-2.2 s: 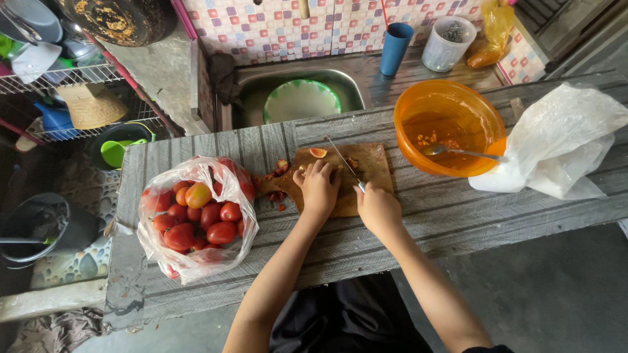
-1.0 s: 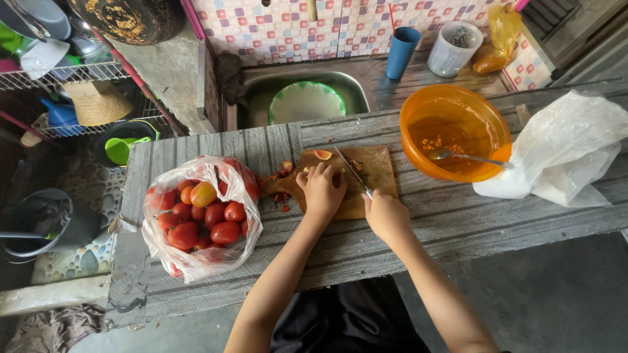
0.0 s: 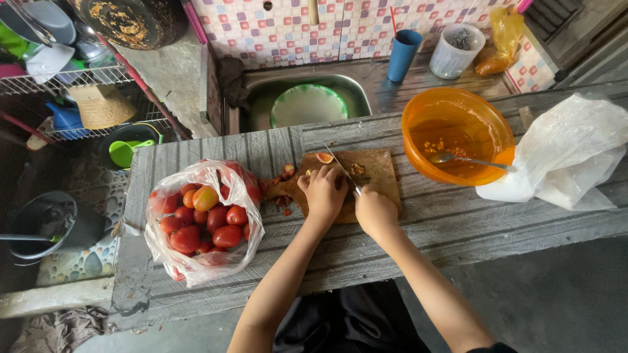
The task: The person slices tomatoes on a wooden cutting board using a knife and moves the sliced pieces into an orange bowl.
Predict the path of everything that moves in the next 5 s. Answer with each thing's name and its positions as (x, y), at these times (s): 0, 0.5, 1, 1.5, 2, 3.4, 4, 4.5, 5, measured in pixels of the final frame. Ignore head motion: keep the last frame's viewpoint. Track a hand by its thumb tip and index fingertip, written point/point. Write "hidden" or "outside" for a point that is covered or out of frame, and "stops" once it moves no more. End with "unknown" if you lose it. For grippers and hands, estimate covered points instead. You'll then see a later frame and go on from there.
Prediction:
kitchen knife: (344, 171) (353, 175) (347, 173) (357, 186) (365, 172) (372, 182) (354, 189) (351, 190) (369, 179)
diced tomato pieces: (356, 170) (356, 170) (356, 171) (353, 170) (353, 169) (346, 176) (342, 174) (340, 173) (354, 159)
left hand: (344, 182)/(339, 170) (346, 180)/(340, 177) (346, 182)/(339, 177) (343, 181)/(341, 175) (345, 181)/(341, 176) (351, 186)/(345, 163) (343, 178)/(344, 170) (340, 175)/(340, 166) (356, 162)/(355, 153)
right hand: (356, 193)/(367, 199) (360, 192)/(371, 202) (354, 192)/(364, 202) (366, 209)/(377, 219) (367, 189)/(372, 204) (379, 201)/(380, 220) (365, 208)/(369, 230) (363, 207)/(367, 227) (379, 198)/(381, 219)

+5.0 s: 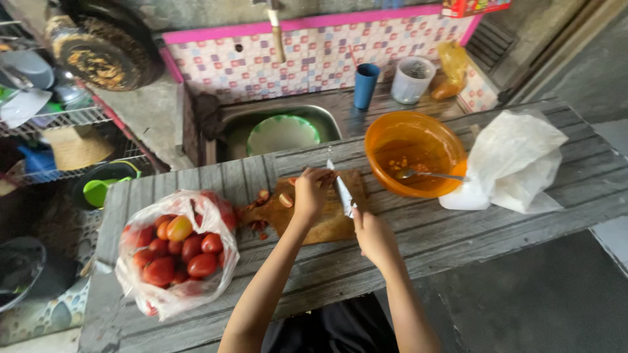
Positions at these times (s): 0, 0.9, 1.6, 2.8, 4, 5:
kitchen knife: (343, 193) (454, 163) (449, 170) (322, 220) (331, 217) (457, 167)
diced tomato pieces: (332, 177) hidden (406, 166) stops
left hand: (331, 178)/(330, 170) (445, 178)/(456, 134) (422, 166)/(426, 154) (280, 211)/(277, 204) (316, 217)/(309, 197) (438, 182)/(442, 146)
right hand: (353, 210)/(357, 231) (451, 182)/(456, 198) (449, 192)/(452, 211) (343, 237)/(338, 224) (344, 228)/(339, 220) (457, 200)/(464, 182)

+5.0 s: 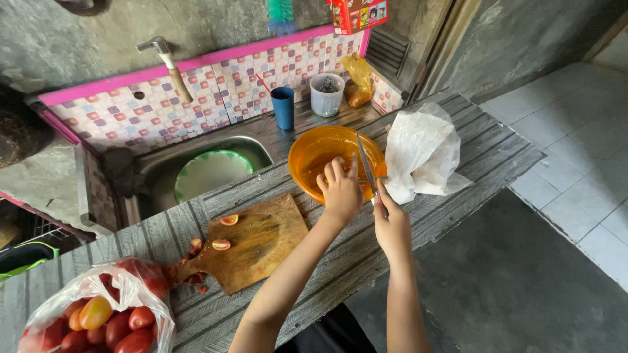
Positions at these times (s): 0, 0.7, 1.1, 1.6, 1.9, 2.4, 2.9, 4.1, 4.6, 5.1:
kitchen knife: (368, 171) (315, 186) (257, 218) (271, 207) (270, 209) (268, 228) (258, 229) (262, 239) (262, 237) (260, 233)
tomato wedge: (230, 220) (230, 220) (230, 220) (231, 220) (243, 226) (249, 231) stops
left hand: (358, 187)/(352, 153) (292, 202)/(285, 187) (205, 238)/(195, 227) (221, 219)/(220, 218) (234, 219)/(241, 219) (252, 253)/(246, 234) (260, 271)/(254, 235) (261, 262)/(254, 236) (265, 259)/(254, 237) (265, 259)/(255, 233)
right hand: (376, 201)/(378, 183) (328, 211)/(328, 193) (270, 234)/(272, 216) (281, 229)/(280, 224) (281, 231)/(280, 224) (279, 248)/(291, 255) (272, 249)/(283, 252) (276, 263)/(288, 265) (274, 260)/(287, 263) (275, 257)/(288, 257)

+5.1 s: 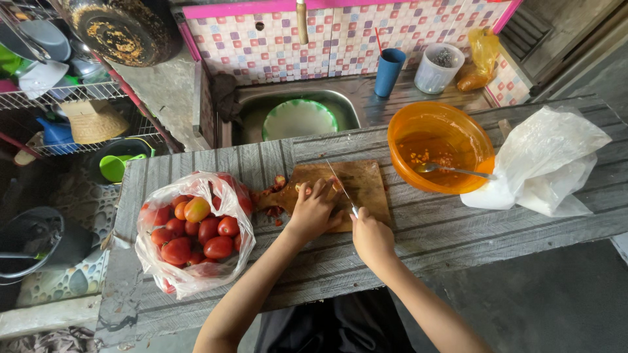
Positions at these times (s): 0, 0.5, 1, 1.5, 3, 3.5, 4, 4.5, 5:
kitchen knife: (343, 189) (347, 194) (341, 179) (351, 200) (340, 185) (339, 181) (346, 193) (354, 191) (340, 180)
right hand: (352, 216)/(363, 221) (355, 218)/(366, 223) (346, 194)/(357, 205) (359, 225)/(371, 233) (348, 209)/(359, 216) (347, 204)/(357, 211) (354, 219)/(363, 228) (361, 213)/(371, 223) (344, 203)/(355, 211)

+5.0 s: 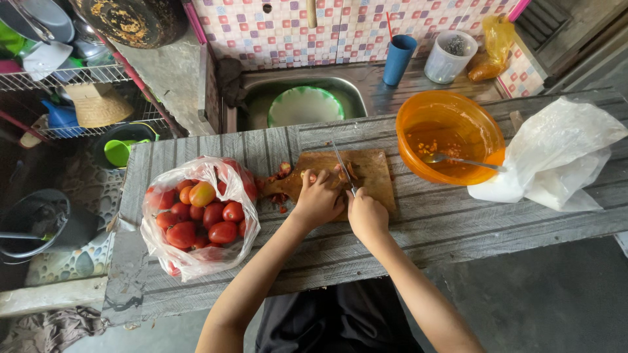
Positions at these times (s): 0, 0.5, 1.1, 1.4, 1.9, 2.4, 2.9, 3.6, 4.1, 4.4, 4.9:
kitchen knife: (344, 170) (343, 171) (349, 181) (343, 166) (358, 194) (342, 170) (342, 170) (345, 179) (343, 173) (357, 192) (359, 169)
right hand: (348, 192)/(359, 201) (347, 192)/(358, 201) (355, 205)/(365, 212) (344, 179)/(355, 186) (366, 217)/(375, 230) (346, 190)/(357, 200) (346, 191)/(356, 200) (351, 203)/(362, 209) (349, 195)/(358, 203) (367, 216)/(375, 231) (365, 190)/(375, 203)

